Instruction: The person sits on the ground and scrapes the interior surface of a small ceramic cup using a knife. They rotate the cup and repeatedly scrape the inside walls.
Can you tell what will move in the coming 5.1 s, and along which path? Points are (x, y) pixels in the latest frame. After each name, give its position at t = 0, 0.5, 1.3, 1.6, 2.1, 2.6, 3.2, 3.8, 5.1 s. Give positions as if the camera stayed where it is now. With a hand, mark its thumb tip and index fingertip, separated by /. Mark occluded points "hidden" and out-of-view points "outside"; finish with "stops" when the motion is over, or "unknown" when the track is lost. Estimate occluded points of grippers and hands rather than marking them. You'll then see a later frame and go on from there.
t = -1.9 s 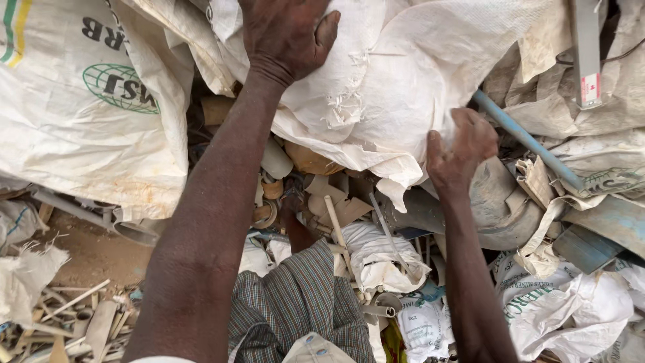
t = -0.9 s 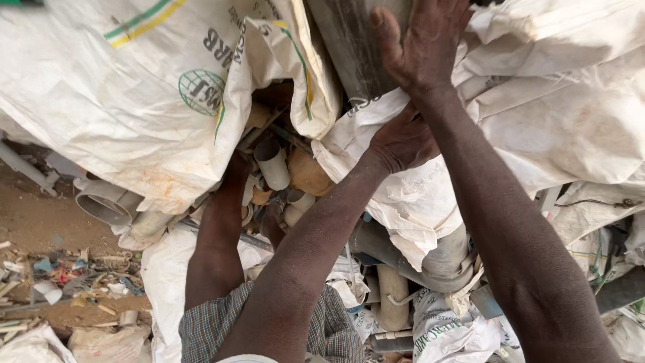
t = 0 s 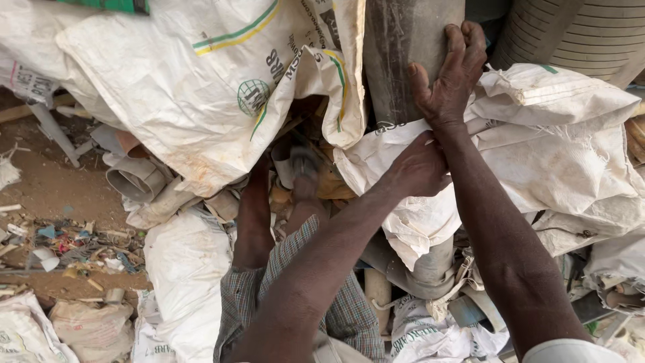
left hand: (448, 173)/(451, 159) (299, 180)/(304, 167) (227, 134)/(230, 134) (225, 119)/(228, 118) (379, 200)/(380, 196) (378, 241)/(374, 235) (382, 268)/(367, 267) (329, 267)/(313, 275) (329, 211)/(326, 204)
right hand: (411, 62)/(451, 26) (411, 63)/(451, 25) (425, 51)/(467, 8) (432, 41)/outside (428, 32)/outside (410, 158)/(388, 133) (272, 234)/(252, 245) (343, 118)/(325, 98) (314, 102)/(299, 86)

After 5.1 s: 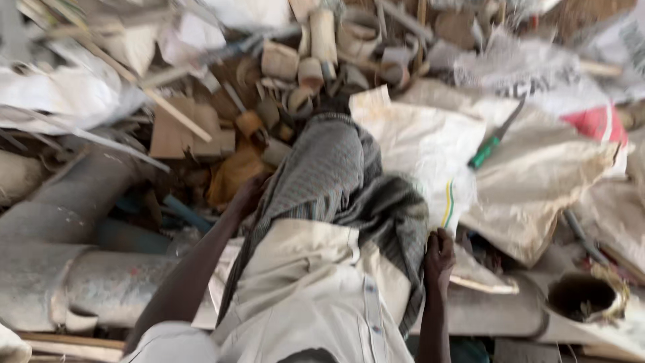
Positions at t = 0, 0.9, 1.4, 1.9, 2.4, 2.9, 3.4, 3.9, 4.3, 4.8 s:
left hand: (268, 182)/(272, 180) (240, 265)/(241, 260) (222, 261)/(220, 253) (217, 270)/(213, 267) (215, 279)/(211, 279) (194, 268)/(188, 272) (146, 172)/(137, 181) (119, 82)/(107, 95) (145, 72)/(129, 84) (309, 119)/(305, 117)
right hand: (436, 236)/(442, 230) (415, 268)/(420, 262) (418, 271)/(421, 262) (418, 274)/(420, 266) (409, 279)/(418, 269) (403, 277)/(414, 267) (398, 275)/(407, 264) (399, 268)/(402, 263) (398, 280)/(403, 274) (403, 287)/(413, 281)

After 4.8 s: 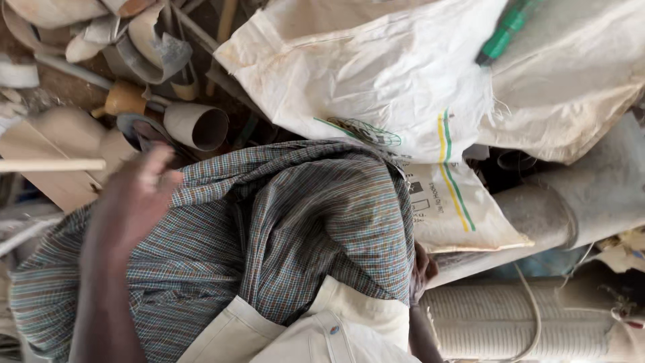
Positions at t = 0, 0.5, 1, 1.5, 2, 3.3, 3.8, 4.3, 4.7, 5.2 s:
green-handled knife: (509, 27) (509, 27) (509, 27) (509, 27) (517, 3) (168, 38) (127, 48) (148, 279) (198, 354) outside
short beige cup-like cylinder: hidden hidden hidden hidden hidden hidden hidden (101, 157) (175, 236) (169, 205)
left hand: (164, 175)/(160, 159) (286, 257)/(272, 250) (283, 242)/(285, 243) (286, 234)/(286, 232) (267, 236)/(262, 221) (254, 248)/(241, 227) (244, 252)/(230, 232) (108, 280)/(108, 209) (89, 304)/(94, 277) (103, 302)/(131, 224)
right hand: (393, 259)/(405, 244) (395, 253)/(405, 239) (408, 245)/(416, 233) (406, 229)/(409, 220) (470, 70)/(492, 46) (205, 54)/(223, 52) (166, 54)/(183, 52) (225, 258)/(233, 236) (258, 319)/(259, 281) (255, 318)/(239, 296)

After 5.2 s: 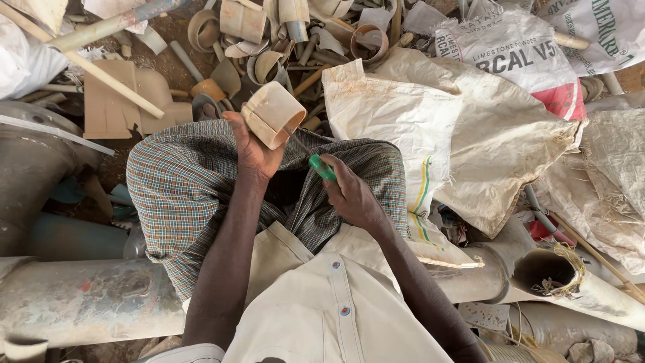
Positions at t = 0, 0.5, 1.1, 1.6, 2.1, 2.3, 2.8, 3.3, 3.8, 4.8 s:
green-handled knife: (309, 154) (326, 166) (317, 205) (301, 215) (321, 169) (316, 176) (462, 209) (504, 222) (492, 228) (490, 223)
short beige cup-like cylinder: (273, 114) (265, 122) (271, 123) (259, 122) (258, 99) (263, 88) (402, 109) (448, 148) (443, 140) (424, 131)
left hand: (226, 120)/(264, 97) (223, 130)/(255, 104) (236, 137)/(264, 109) (233, 137)/(253, 106) (241, 107)/(245, 85) (245, 100)/(250, 78) (406, 110)/(371, 87) (460, 147)/(411, 121) (456, 140)/(414, 118) (407, 121)/(415, 116)
right hand: (328, 181)/(325, 158) (323, 179)/(320, 154) (319, 206)/(311, 181) (320, 199)/(314, 172) (326, 175)/(320, 151) (332, 176)/(324, 154) (403, 206)/(416, 182) (424, 222)/(438, 202) (424, 225)/(441, 210) (421, 222)/(420, 196)

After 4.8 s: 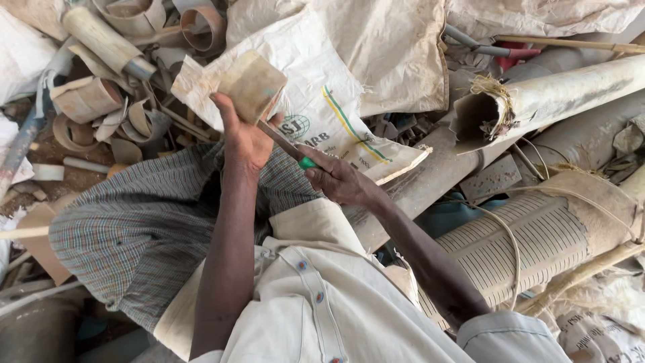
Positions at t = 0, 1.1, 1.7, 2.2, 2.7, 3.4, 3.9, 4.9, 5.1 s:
green-handled knife: (294, 153) (306, 164) (326, 133) (308, 152) (325, 139) (315, 154) (320, 140) (321, 135) (302, 159)
short beige cup-like cylinder: (252, 87) (281, 107) (284, 101) (282, 99) (278, 103) (277, 100) (284, 99) stops
left hand: (214, 97)/(242, 77) (258, 107)/(272, 94) (266, 101)/(265, 97) (267, 105)/(265, 99) (266, 104)/(259, 99) (253, 107)/(260, 93) (264, 102)/(265, 92) (268, 100)/(259, 97) (267, 98)/(263, 96)
right hand: (306, 171)/(297, 146) (323, 175)/(317, 150) (332, 162)/(327, 139) (333, 170)/(328, 146) (327, 165)/(319, 142) (323, 168)/(313, 149) (328, 162)/(321, 139) (327, 166)/(322, 143) (323, 169)/(318, 148)

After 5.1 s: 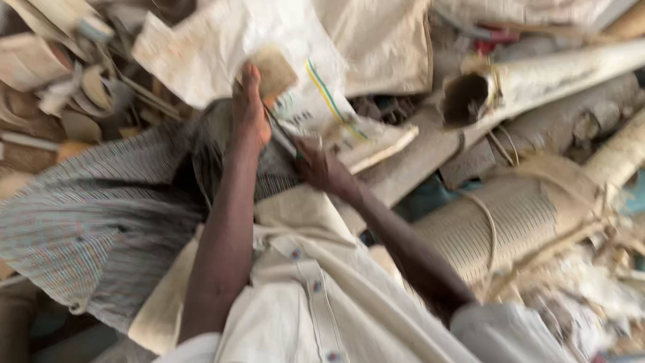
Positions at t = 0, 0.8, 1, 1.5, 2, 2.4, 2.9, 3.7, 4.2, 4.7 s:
green-handled knife: (288, 140) (286, 136) (294, 124) (292, 146) (292, 148) (293, 141) (308, 134) (309, 115) (310, 135) (289, 130)
left hand: (252, 71)/(246, 71) (246, 72)/(245, 69) (241, 74)/(242, 66) (233, 84)/(248, 73) (252, 80)/(248, 72) (258, 75)/(244, 78) (253, 83)/(248, 80) (251, 75)/(246, 70) (251, 73)/(249, 71) (254, 70)/(251, 69)
right hand: (310, 152)/(306, 129) (304, 148)/(302, 124) (298, 148)/(294, 122) (302, 166)/(291, 145) (304, 161)/(300, 135) (311, 152)/(310, 130) (311, 156)/(304, 130) (313, 144)/(307, 121) stops

